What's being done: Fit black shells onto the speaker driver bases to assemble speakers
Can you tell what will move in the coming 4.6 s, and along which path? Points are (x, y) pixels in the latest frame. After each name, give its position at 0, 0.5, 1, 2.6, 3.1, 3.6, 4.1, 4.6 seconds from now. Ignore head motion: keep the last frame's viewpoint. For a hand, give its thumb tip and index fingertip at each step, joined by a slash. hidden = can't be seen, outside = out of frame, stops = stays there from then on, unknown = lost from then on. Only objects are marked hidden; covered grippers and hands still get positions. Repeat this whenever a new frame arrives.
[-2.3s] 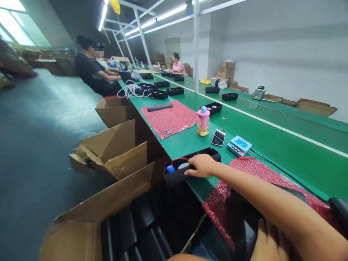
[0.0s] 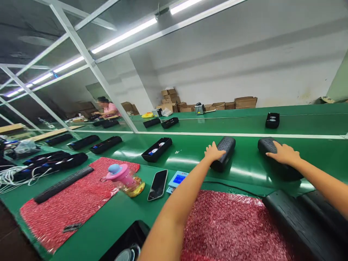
black speaker driver base: (126, 246) (136, 247) (119, 259) outside outside outside outside outside
black patterned speaker shell: (296, 225) (300, 224) (303, 224) outside outside outside outside outside
assembled black speaker: (279, 158) (319, 186) stops
assembled black speaker: (223, 153) (244, 179) stops
left hand: (225, 153)/(215, 144) outside outside outside outside outside outside/(204, 234) outside/(203, 237)

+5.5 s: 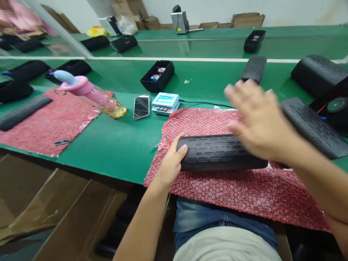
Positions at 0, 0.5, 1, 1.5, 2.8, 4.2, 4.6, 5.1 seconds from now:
black patterned speaker shell: (223, 151) (226, 154) (225, 157) (222, 158) (224, 158) (225, 157) (225, 147) (228, 152)
left hand: (186, 143)/(185, 134) (208, 168)/(209, 137) (212, 166)/(212, 137) (212, 168)/(212, 139) (212, 164)/(217, 136) (212, 165)/(214, 136) (210, 163)/(212, 132) (207, 174)/(216, 135)
right hand: (226, 123)/(227, 98) (215, 141)/(223, 141) (216, 141)/(224, 141) (215, 143)/(224, 142) (216, 141)/(222, 141) (219, 138)/(222, 137) (229, 161)/(216, 136) (229, 164)/(214, 146)

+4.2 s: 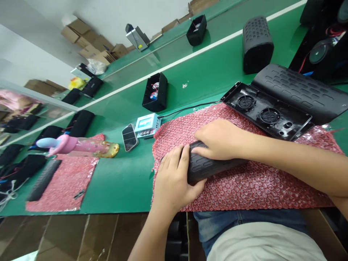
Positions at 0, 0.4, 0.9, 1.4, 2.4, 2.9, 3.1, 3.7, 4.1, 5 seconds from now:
black patterned speaker shell: (209, 162) (208, 152) (213, 156) (130, 178) (99, 193) (99, 192) (98, 193) (101, 194) (108, 189) (100, 200)
black speaker driver base: (156, 92) (156, 92) (156, 92) (156, 92) (164, 93) (163, 92) (166, 92) (179, 87) (166, 122) (202, 172)
left hand: (201, 174)/(191, 146) (199, 173)/(190, 140) (198, 186)/(194, 142) (130, 204)/(107, 177) (95, 223)/(80, 198) (96, 220)/(79, 196) (97, 219)/(80, 196) (106, 215)/(82, 196) (114, 207)/(88, 191) (199, 198)/(168, 195)
right hand: (193, 148)/(202, 143) (215, 166)/(193, 144) (217, 168)/(194, 155) (212, 162)/(193, 154) (174, 79)/(175, 88) (158, 85)/(172, 91) (156, 86)/(172, 92) (161, 77)/(180, 84) (152, 112)/(181, 116) (202, 192)/(205, 196)

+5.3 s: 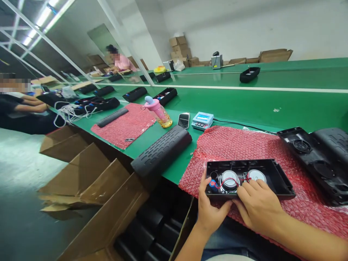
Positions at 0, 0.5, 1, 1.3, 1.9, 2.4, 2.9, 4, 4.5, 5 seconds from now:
black speaker driver base: (247, 180) (244, 182) (245, 181) (247, 180) (263, 189) (264, 187) (262, 199) (260, 203) (239, 205) (217, 207)
left hand: (226, 199)/(209, 180) (231, 202)/(210, 182) (233, 200)/(210, 181) (234, 199)/(210, 179) (235, 207)/(209, 176) (235, 204)/(210, 178) (229, 215)/(214, 174) (233, 215)/(224, 169) unknown
right hand: (238, 197)/(240, 201) (239, 196)/(241, 204) (253, 200)/(248, 191) (274, 165)/(270, 156) (282, 191)/(295, 207) (272, 174)/(291, 187) (280, 216)/(299, 227) unknown

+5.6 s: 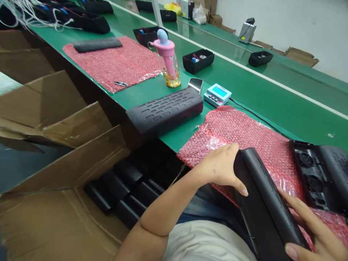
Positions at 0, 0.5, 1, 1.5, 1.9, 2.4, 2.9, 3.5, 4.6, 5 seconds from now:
black speaker driver base: (256, 217) (255, 217) (257, 217) (255, 214) (254, 216) (253, 211) (254, 207) (256, 213) hidden hidden
black patterned speaker shell: (275, 203) (270, 202) (271, 204) (268, 201) (267, 202) (266, 199) (269, 195) (269, 196) (261, 188) (259, 177)
left hand: (249, 198)/(240, 157) (248, 199)/(242, 153) (247, 196)/(244, 148) (246, 195)/(243, 149) (246, 195)/(244, 148) (246, 195)/(242, 147) (247, 191)/(242, 150) (247, 194)/(245, 149) (247, 195)/(241, 149) (252, 195)/(235, 154)
right hand: (287, 241)/(281, 195) (280, 236)/(279, 193) (280, 242)/(279, 193) (277, 239)/(277, 189) (277, 241)/(277, 189) (276, 237)/(275, 187) (284, 221)/(275, 187) (274, 218)/(272, 181) (268, 214)/(258, 170) (277, 207)/(259, 176)

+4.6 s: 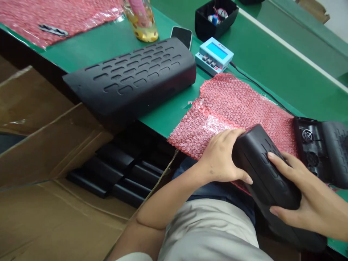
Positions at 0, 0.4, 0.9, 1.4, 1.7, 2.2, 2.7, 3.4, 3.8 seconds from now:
black patterned speaker shell: (133, 80) (133, 80) (133, 80) (133, 80) (133, 80) (140, 82) (144, 88) (300, 74) outside
black patterned speaker shell: (270, 174) (267, 162) (265, 158) (256, 156) (256, 155) (249, 93) (244, 96) (292, 93) hidden
left hand: (253, 181)/(248, 131) (260, 182)/(241, 138) (251, 176)/(241, 138) (249, 176)/(240, 139) (249, 177)/(241, 140) (161, 90)/(161, 70) (154, 99)/(145, 41) unknown
right hand: (272, 197)/(268, 155) (280, 188)/(266, 161) (277, 185)/(283, 146) (266, 164)/(273, 125) (261, 175)/(265, 135) (247, 114)/(221, 78) (238, 114)/(214, 77) unknown

